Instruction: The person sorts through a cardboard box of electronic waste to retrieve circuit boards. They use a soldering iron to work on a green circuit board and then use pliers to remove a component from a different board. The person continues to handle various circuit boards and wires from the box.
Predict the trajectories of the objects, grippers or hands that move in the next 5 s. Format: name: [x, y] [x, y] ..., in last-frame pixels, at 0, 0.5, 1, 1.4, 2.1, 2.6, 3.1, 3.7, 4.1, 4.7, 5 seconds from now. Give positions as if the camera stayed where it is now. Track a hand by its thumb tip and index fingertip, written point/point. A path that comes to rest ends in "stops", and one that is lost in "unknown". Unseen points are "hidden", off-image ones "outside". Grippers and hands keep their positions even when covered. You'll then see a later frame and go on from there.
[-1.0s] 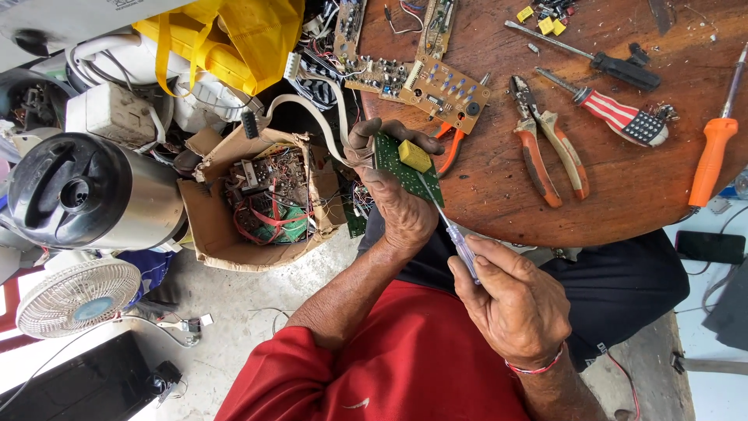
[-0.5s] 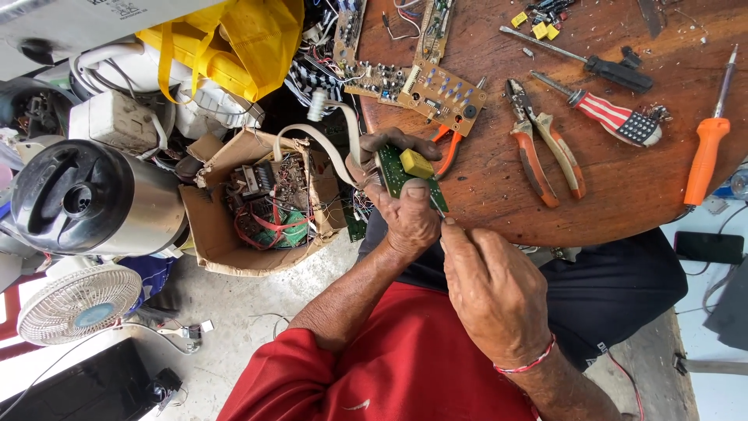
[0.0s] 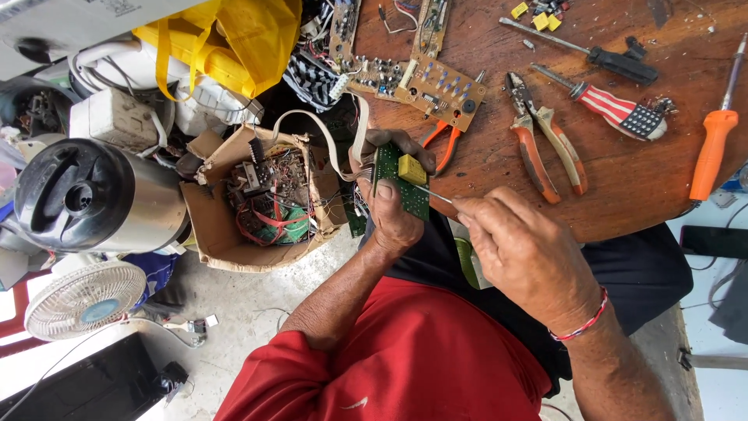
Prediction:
green circuit board with ribbon cables: [401, 181] [412, 169] [416, 172] [414, 172] [426, 172] [422, 173] [435, 197] [449, 192] [450, 185] [457, 163] [457, 158]
yellow box capacitor: [411, 170] [420, 158] [424, 161] [420, 159] [431, 158] [430, 161] [466, 177] [495, 166] [500, 164] [515, 166] [470, 216]
small clear blue-handled screwdriver: [456, 205] [464, 210] [451, 207] [447, 204] [458, 206] [519, 195] [475, 152] [501, 189] [505, 142] [519, 143] [492, 191]
left hand: [387, 182]/[386, 139] [361, 123]/[414, 124] [368, 129]/[412, 124] [370, 134]/[406, 126] [380, 137]/[412, 121] [375, 137]/[415, 115] [421, 179]/[410, 136] [441, 179]/[447, 127] [444, 164]/[444, 126] [431, 144]/[435, 121] [420, 134]/[468, 107]
right hand: [467, 219]/[453, 204] [480, 219]/[470, 208] [469, 222]/[454, 207] [465, 222]/[451, 205] [477, 226]/[464, 205] [512, 213]/[504, 198] [479, 182]/[471, 170] [514, 166]/[489, 161] [480, 173]/[492, 161] [502, 175]/[510, 166] [472, 224]/[477, 193]

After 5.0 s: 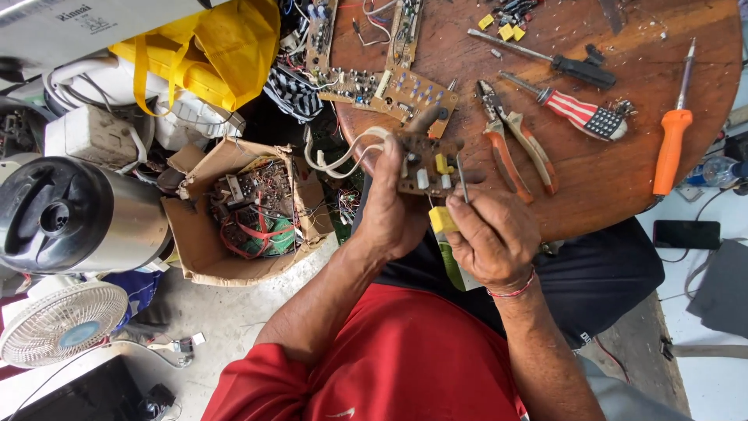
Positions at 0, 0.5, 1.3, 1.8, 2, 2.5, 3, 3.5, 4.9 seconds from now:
green circuit board with ribbon cables: [429, 165] [437, 168] [456, 139] [463, 149] [461, 139] [451, 131] [413, 132] [414, 126] [424, 124]
yellow box capacitor: [443, 220] [445, 229] [494, 179] [483, 191] [479, 187] [449, 179] [394, 166] [393, 166] [405, 166]
small clear blue-handled screwdriver: [465, 195] [472, 207] [518, 146] [505, 169] [507, 166] [478, 186] [546, 145] stops
orange soldering iron: [676, 122] [676, 122] [676, 122] [676, 122] [676, 122] [676, 122] [676, 122] [671, 119] [532, 225]
left hand: [392, 143]/[438, 116] [403, 152]/[458, 99] [442, 157]/[427, 104] [457, 188]/[439, 124] [436, 178]/[402, 125] [438, 162]/[446, 160] [413, 162]/[407, 161] [414, 163]/[406, 155] [368, 137]/[392, 156]
right hand: [445, 227]/[449, 197] [450, 237]/[456, 217] [497, 177]/[500, 157] [498, 192]/[500, 176] [488, 191]/[493, 178] [461, 198]/[472, 185] [546, 148]/[556, 136] [652, 149]/[675, 140] [490, 287]/[512, 240]

